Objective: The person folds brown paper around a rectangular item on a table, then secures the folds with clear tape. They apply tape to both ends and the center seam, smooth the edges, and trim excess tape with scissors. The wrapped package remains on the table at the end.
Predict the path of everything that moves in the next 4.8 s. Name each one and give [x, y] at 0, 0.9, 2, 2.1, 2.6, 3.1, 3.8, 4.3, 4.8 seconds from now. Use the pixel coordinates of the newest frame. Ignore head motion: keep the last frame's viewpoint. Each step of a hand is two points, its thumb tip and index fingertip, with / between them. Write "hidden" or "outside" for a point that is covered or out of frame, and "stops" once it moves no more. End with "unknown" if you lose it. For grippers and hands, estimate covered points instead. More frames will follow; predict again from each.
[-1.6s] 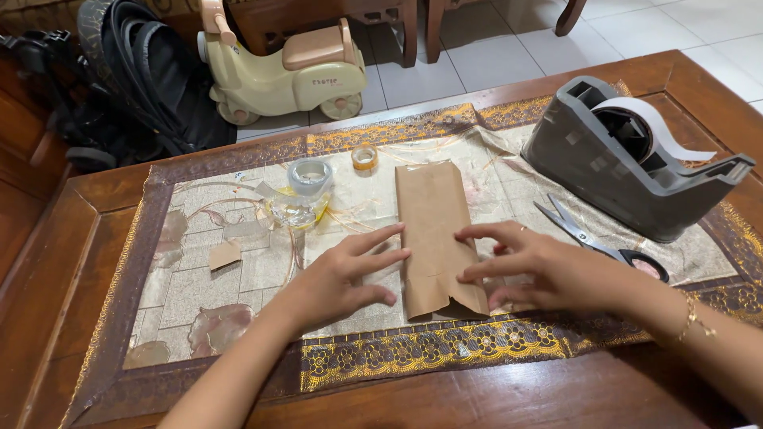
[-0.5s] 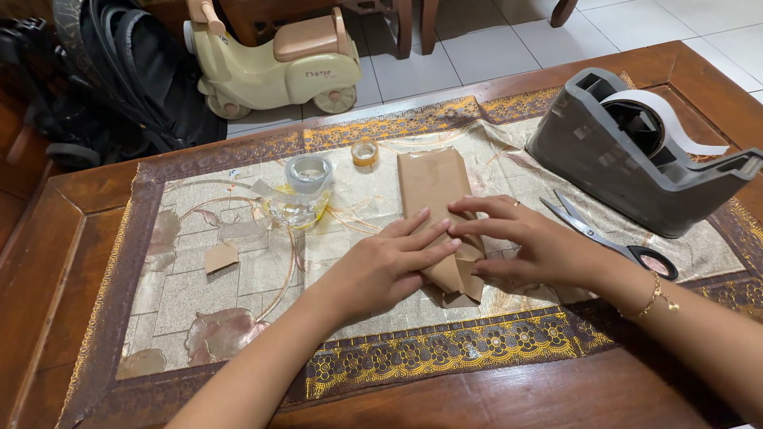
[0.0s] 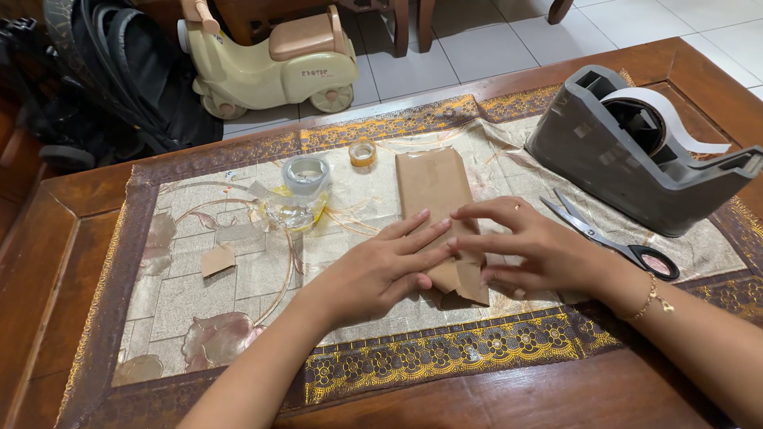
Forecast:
left hand: [430, 282]/[457, 240] [429, 300]/[429, 253] [427, 287]/[453, 278] [422, 288]/[455, 277] [402, 277]/[435, 238] [410, 275]/[434, 237] [427, 275]/[451, 234] [420, 271]/[448, 235] [417, 269]/[451, 232]
right hand: [485, 280]/[457, 244] [489, 307]/[471, 277] [490, 277]/[465, 275] [490, 278]/[467, 275] [488, 269]/[461, 243] [483, 279]/[456, 235] [470, 278]/[462, 249] [473, 276]/[473, 262] [456, 302]/[465, 276]

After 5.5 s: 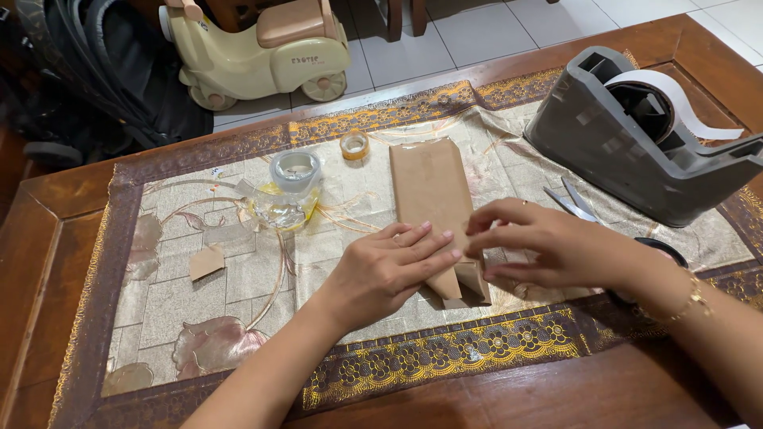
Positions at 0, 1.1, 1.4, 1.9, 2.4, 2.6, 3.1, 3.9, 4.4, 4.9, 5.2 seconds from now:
left hand: [424, 270]/[459, 248] [424, 278]/[432, 261] [424, 287]/[445, 272] [407, 283]/[447, 275] [415, 288]/[444, 240] [413, 285]/[427, 203] [427, 297]/[431, 216] [416, 284]/[433, 236] [428, 299]/[449, 275] [408, 298]/[449, 289] [413, 304]/[443, 290]
right hand: [492, 279]/[471, 253] [475, 284]/[461, 265] [478, 283]/[459, 266] [489, 292]/[456, 269] [484, 280]/[457, 251] [480, 272]/[451, 243] [473, 269]/[463, 245] [480, 274]/[475, 256] [473, 276]/[457, 260] [490, 291]/[457, 269] [486, 292]/[454, 269]

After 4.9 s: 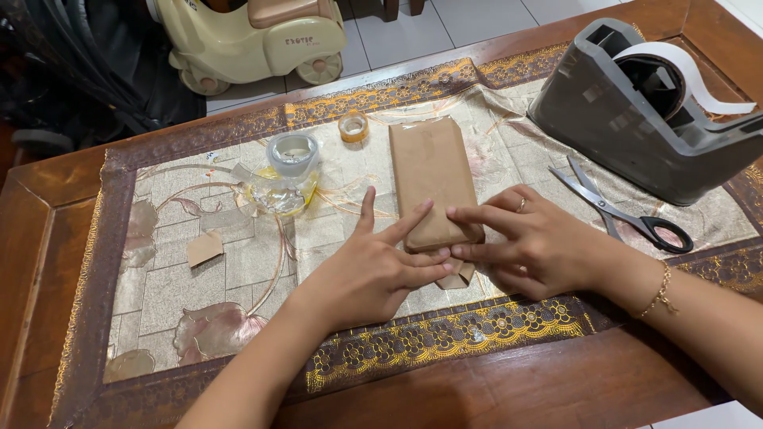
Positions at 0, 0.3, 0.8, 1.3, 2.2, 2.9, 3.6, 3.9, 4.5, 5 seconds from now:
left hand: [407, 282]/[449, 272] [413, 288]/[442, 273] [426, 288]/[442, 273] [444, 278]/[449, 254] [440, 250]/[431, 244] [440, 244]/[427, 246] [447, 251]/[444, 230] [437, 279]/[448, 227] [449, 250]/[452, 225] [447, 248]/[427, 193]
right hand: [490, 273]/[457, 252] [486, 274]/[454, 252] [485, 287]/[458, 264] [482, 267]/[468, 239] [458, 248]/[469, 232] [460, 239]/[474, 234] [461, 225]/[477, 223] [461, 218]/[480, 217] [601, 93]/[589, 75] [620, 90]/[593, 80]

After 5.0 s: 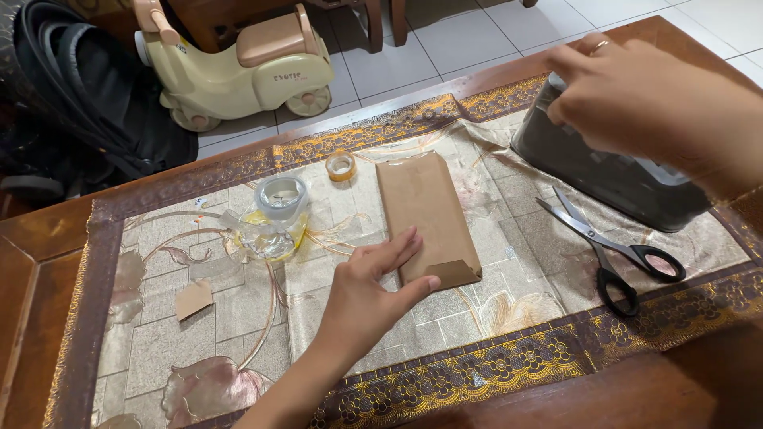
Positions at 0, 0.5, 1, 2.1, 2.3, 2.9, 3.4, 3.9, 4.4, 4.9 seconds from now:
strip of clear tape: hidden hidden hidden [437, 253] [436, 256] [432, 267] [433, 272] [436, 273] [433, 271] [429, 262]
left hand: [437, 288]/[415, 231] [435, 287]/[405, 227] [431, 291]/[398, 224] [427, 272]/[381, 210] [431, 283]/[376, 212] [433, 300]/[415, 290] [430, 289]/[409, 269] [431, 284]/[387, 221] stops
right hand: [595, 126]/[569, 116] [589, 121]/[581, 106] [603, 105]/[590, 110] [445, 246]/[443, 248] [446, 247]/[443, 246] [450, 262]/[443, 244] [450, 267]/[444, 242] [446, 270]/[440, 238] [436, 273]/[432, 225] [445, 267]/[437, 257]

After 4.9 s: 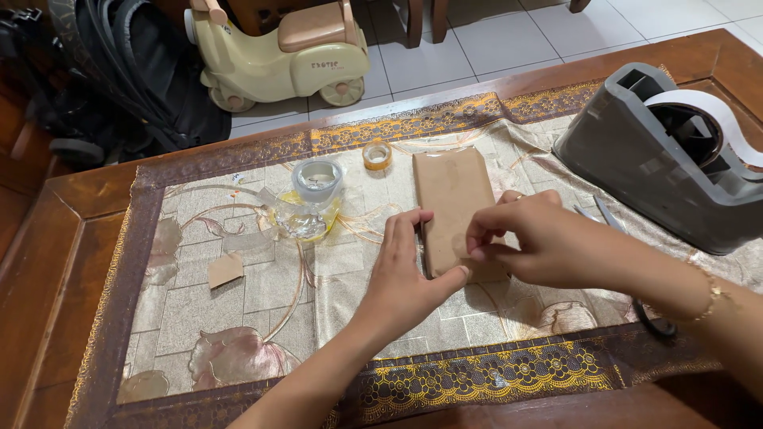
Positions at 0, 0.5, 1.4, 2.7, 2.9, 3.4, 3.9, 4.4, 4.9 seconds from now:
right hand: [480, 262]/[472, 251] [463, 257]/[468, 250] [455, 256]/[463, 246] [467, 256]/[482, 189] [463, 260]/[483, 184] [489, 247]/[533, 148] [674, 127]/[659, 104] [693, 153]/[700, 134] [653, 186]/[666, 178]

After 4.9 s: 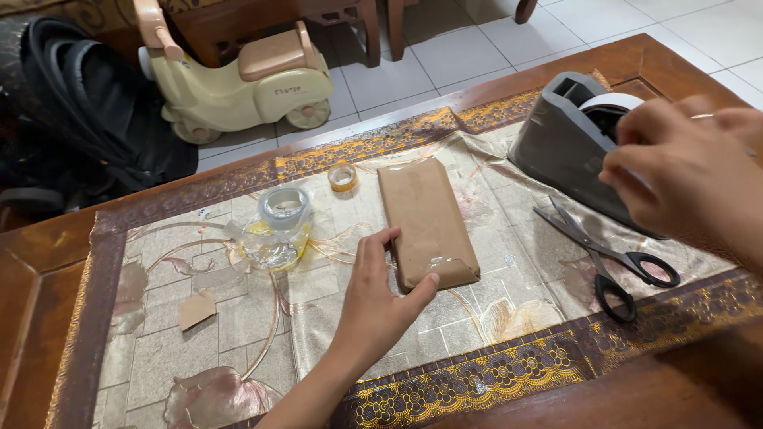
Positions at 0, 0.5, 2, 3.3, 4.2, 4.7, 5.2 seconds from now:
brown paper-wrapped package: [428, 223] [423, 220] [423, 221] [410, 234] [433, 255] stops
left hand: [434, 278]/[394, 230] [433, 278]/[391, 227] [432, 280]/[390, 230] [464, 307]/[416, 236] [400, 256]/[364, 234] [153, 293]/[69, 304] [89, 319]/[64, 329]
right hand: [597, 181]/[607, 173] [468, 250]/[465, 256] [457, 262]/[475, 260] [479, 257]/[458, 213] [480, 203]/[464, 192] [474, 202]/[461, 198] [471, 198]/[459, 201]

